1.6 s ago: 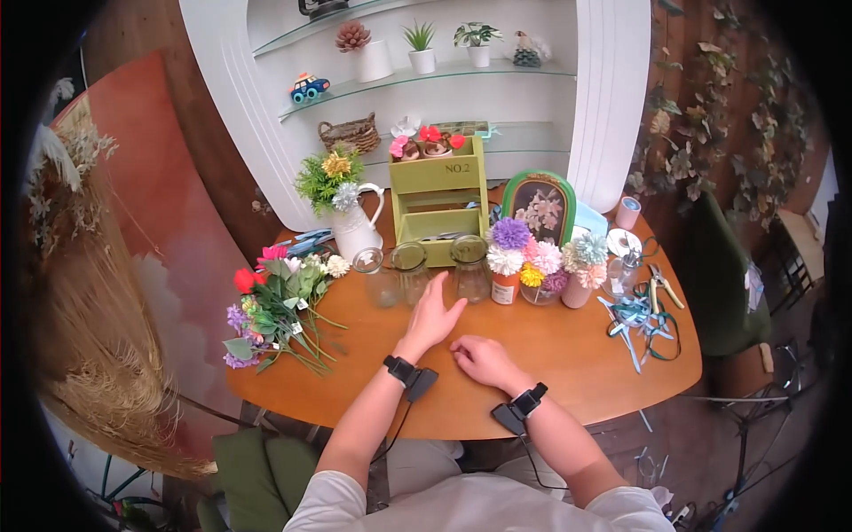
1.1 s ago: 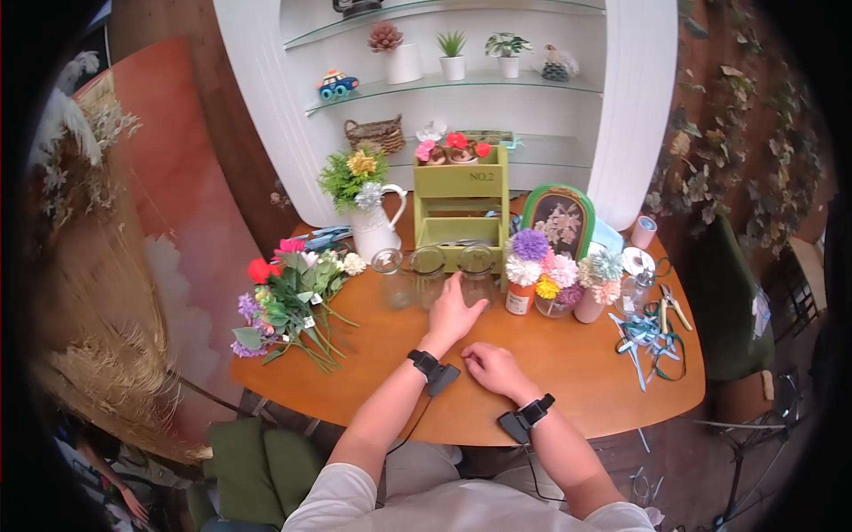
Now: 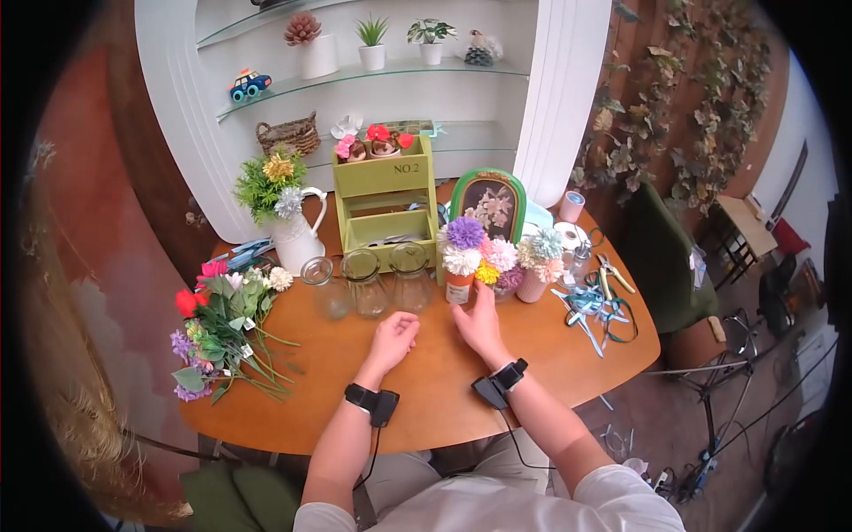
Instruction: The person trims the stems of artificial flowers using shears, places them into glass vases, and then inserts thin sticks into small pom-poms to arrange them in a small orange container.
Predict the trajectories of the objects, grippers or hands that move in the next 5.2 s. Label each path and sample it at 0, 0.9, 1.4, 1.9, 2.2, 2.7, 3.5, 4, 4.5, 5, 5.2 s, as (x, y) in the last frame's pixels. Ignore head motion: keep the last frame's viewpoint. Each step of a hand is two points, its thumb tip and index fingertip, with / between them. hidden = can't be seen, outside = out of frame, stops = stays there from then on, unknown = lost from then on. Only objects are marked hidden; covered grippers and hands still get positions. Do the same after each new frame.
small orange container: (458, 289) (457, 297) (489, 329) (479, 323) stops
purple pom-pom flower: (465, 233) (461, 249) (486, 280) (494, 278) (489, 280) (497, 261) (424, 348) (417, 341) (411, 343) (432, 356) (433, 350)
white pom-pom flower: hidden (441, 257) (461, 294) (470, 291) stops
thin white stick: hidden hidden hidden hidden hidden hidden (449, 368) (434, 355) (437, 351) hidden hidden
left hand: (417, 323)/(418, 322) (420, 329)/(419, 326) (420, 328)/(420, 325) (418, 330)/(418, 327) (420, 329)/(420, 326) (418, 327)/(418, 328) (412, 321)/(426, 328) (415, 323)/(424, 319) (406, 334)/(420, 316) (410, 334)/(416, 326) (424, 344)/(428, 333)
right hand: (456, 304)/(478, 280) (447, 305)/(472, 280) (478, 338)/(492, 298) (526, 307)/(524, 281) (507, 288)/(502, 267) (512, 266)/(514, 252) (436, 341)/(438, 327) (441, 360)/(446, 350) (445, 352)/(444, 346) (442, 348)/(442, 342) (443, 344)/(443, 337)

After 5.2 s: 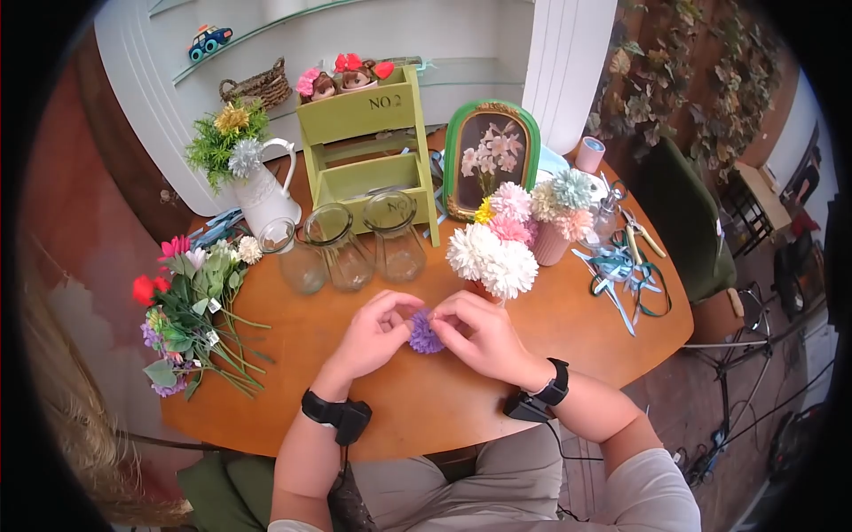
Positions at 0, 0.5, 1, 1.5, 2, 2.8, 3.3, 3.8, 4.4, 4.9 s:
purple pom-pom flower: (425, 332) (429, 341) (429, 341) (430, 339) (428, 332) (429, 334) (423, 342) (418, 350) (414, 359) (591, 367)
left hand: (413, 324)/(417, 310) (430, 341)/(430, 324) (429, 341)/(429, 326) (432, 341)/(430, 324) (425, 331)/(427, 308) (404, 307)/(407, 297) (405, 306)/(407, 299) (407, 304)/(409, 300) (399, 300)/(401, 297) (399, 299)/(400, 297)
right hand: (436, 326)/(436, 317) (438, 323)/(438, 314) (439, 322)/(439, 312) (438, 322)/(441, 313) (437, 325)/(442, 316) (439, 327)/(444, 323) (440, 329)/(438, 321) (432, 337)/(432, 329) (427, 357)/(429, 353) (601, 352)/(602, 355)

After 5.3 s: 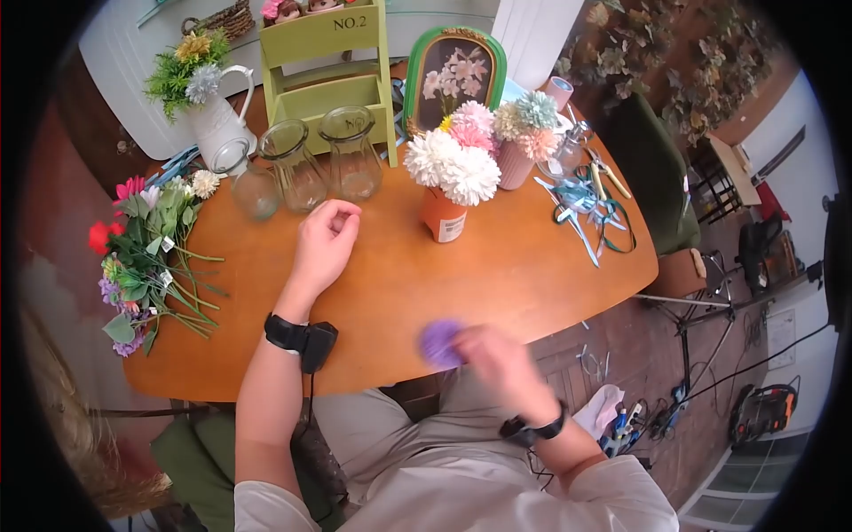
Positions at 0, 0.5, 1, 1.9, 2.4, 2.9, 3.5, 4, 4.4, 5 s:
purple pom-pom flower: (443, 343) (600, 307) (445, 274) (379, 251) (339, 199) (346, 202) (366, 219) (354, 205) (373, 215) (351, 212)
thin white stick: hidden hidden hidden hidden (366, 216) (370, 234) (379, 228) (388, 223) (396, 218) (381, 217)
left hand: (353, 217)/(354, 215) (355, 217)/(355, 216) (361, 219)/(361, 217) (374, 246)/(376, 238) (352, 217)/(348, 209) (351, 222)/(356, 213) (367, 235)/(369, 216) (359, 224)/(359, 204) (363, 226)/(361, 216) (338, 218)/(336, 210)
right hand: (470, 347)/(467, 342) (619, 301)/(616, 301) (471, 262)/(467, 259) (384, 230)/(384, 219) (387, 229)/(390, 222) (374, 244)/(381, 243) (374, 244)/(371, 241) (388, 228)/(387, 201) (399, 220)/(403, 210) (394, 222)/(398, 221)

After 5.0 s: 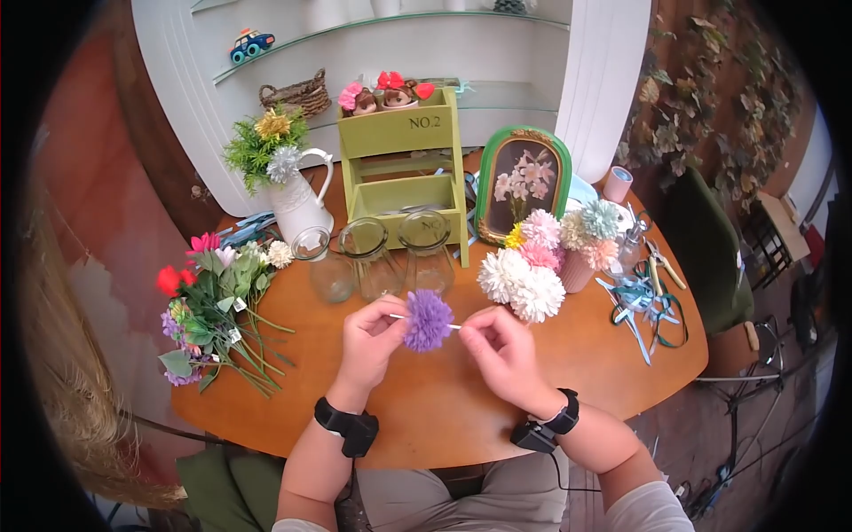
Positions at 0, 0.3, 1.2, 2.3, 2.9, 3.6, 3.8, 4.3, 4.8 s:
purple pom-pom flower: (426, 321) (431, 333) (438, 323) (450, 338) (410, 308) (404, 302) (374, 288) (430, 324) (431, 314)
thin white stick: (453, 327) (446, 323) (428, 309) hidden (433, 339) (432, 336) (419, 340) (424, 337) (483, 314)
left hand: (413, 324)/(413, 317) (421, 336)/(421, 328) (416, 322)/(419, 312) (447, 349)/(451, 331) (413, 323)/(419, 316) (407, 314)/(414, 313) (382, 299)/(391, 297) (431, 331)/(417, 337) (429, 316)/(411, 333)
right hand: (464, 334)/(467, 331) (447, 354)/(452, 348) (448, 351)/(450, 344) (476, 336)/(483, 316) (445, 355)/(451, 345) (451, 355)/(462, 353) (448, 366)/(457, 365) (458, 360)/(467, 361) (507, 346)/(514, 348)

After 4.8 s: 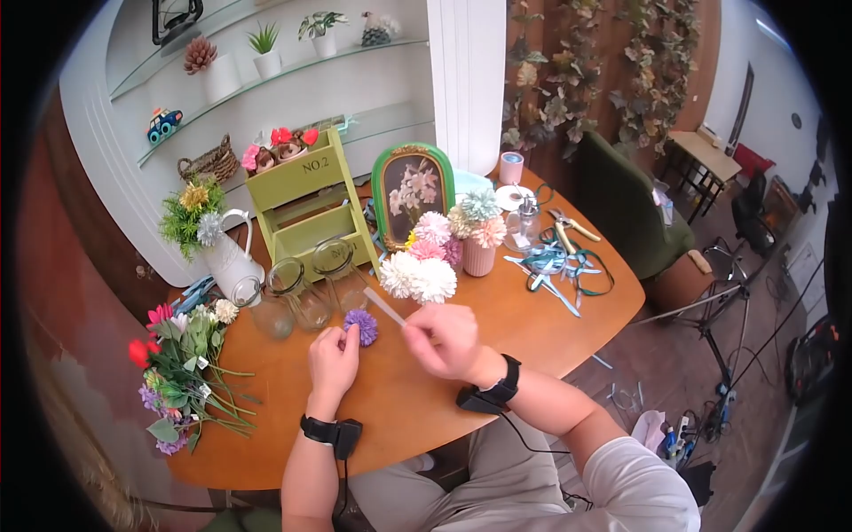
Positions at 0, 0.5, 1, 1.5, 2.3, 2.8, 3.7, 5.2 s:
small orange container: (427, 316) (427, 316) (427, 316) (408, 319) (414, 321) (412, 315) (413, 318) (405, 305)
pink pom-pom flower: (426, 250) (426, 250) (426, 250) (386, 254) (402, 256) (417, 282) (417, 284) (378, 341)
white pom-pom flower: (399, 274) (399, 274) (399, 274) (375, 285) (376, 279) (397, 259) (399, 262) (405, 259)
thin white stick: (386, 309) (514, 294) stops
left hand: (355, 327)/(346, 346) (359, 329)/(349, 346) (359, 330)/(350, 346) (362, 331)/(355, 343) (377, 336)/(368, 348) (378, 339)/(370, 349) (377, 344)/(369, 352) (371, 350)/(380, 347)
right hand: (407, 327)/(412, 327) (526, 308)/(533, 310) (476, 318)/(483, 298) (402, 319)/(388, 278) (409, 326)/(406, 274) (404, 328)/(410, 277) (402, 324)/(407, 279) (415, 360)/(401, 352)

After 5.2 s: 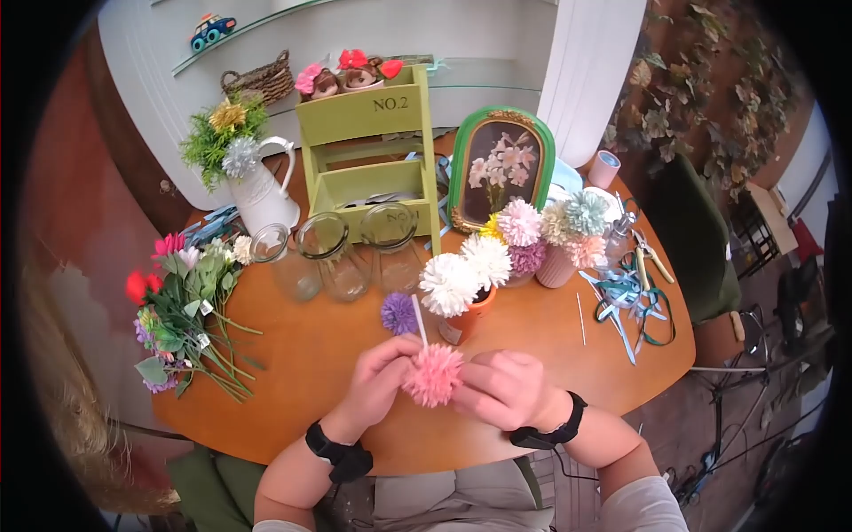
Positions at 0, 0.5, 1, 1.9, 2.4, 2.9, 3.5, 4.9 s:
pink pom-pom flower: (433, 375) (458, 386) (456, 359) (407, 328) (418, 348) (415, 340) (415, 340) hidden
white pom-pom flower: (486, 259) (486, 259) (486, 259) (486, 259) (486, 259) (480, 257) (522, 254) (445, 361)
thin white stick: (419, 322) (439, 341) (461, 361) (548, 330) (558, 330) (572, 329) stops
left hand: (413, 363)/(424, 362) (447, 386)/(446, 376) (438, 370)/(442, 351) (405, 331)/(401, 321) (420, 346)/(417, 333) (422, 352)/(416, 351) (431, 353)/(425, 351) (423, 364)/(416, 345)
right hand: (464, 392)/(453, 383) (455, 380)/(457, 364) (464, 365)/(469, 355) (551, 309)/(554, 309) (518, 301)/(530, 286) (485, 320)/(494, 270) (520, 312)/(548, 268) (472, 360)/(475, 348)

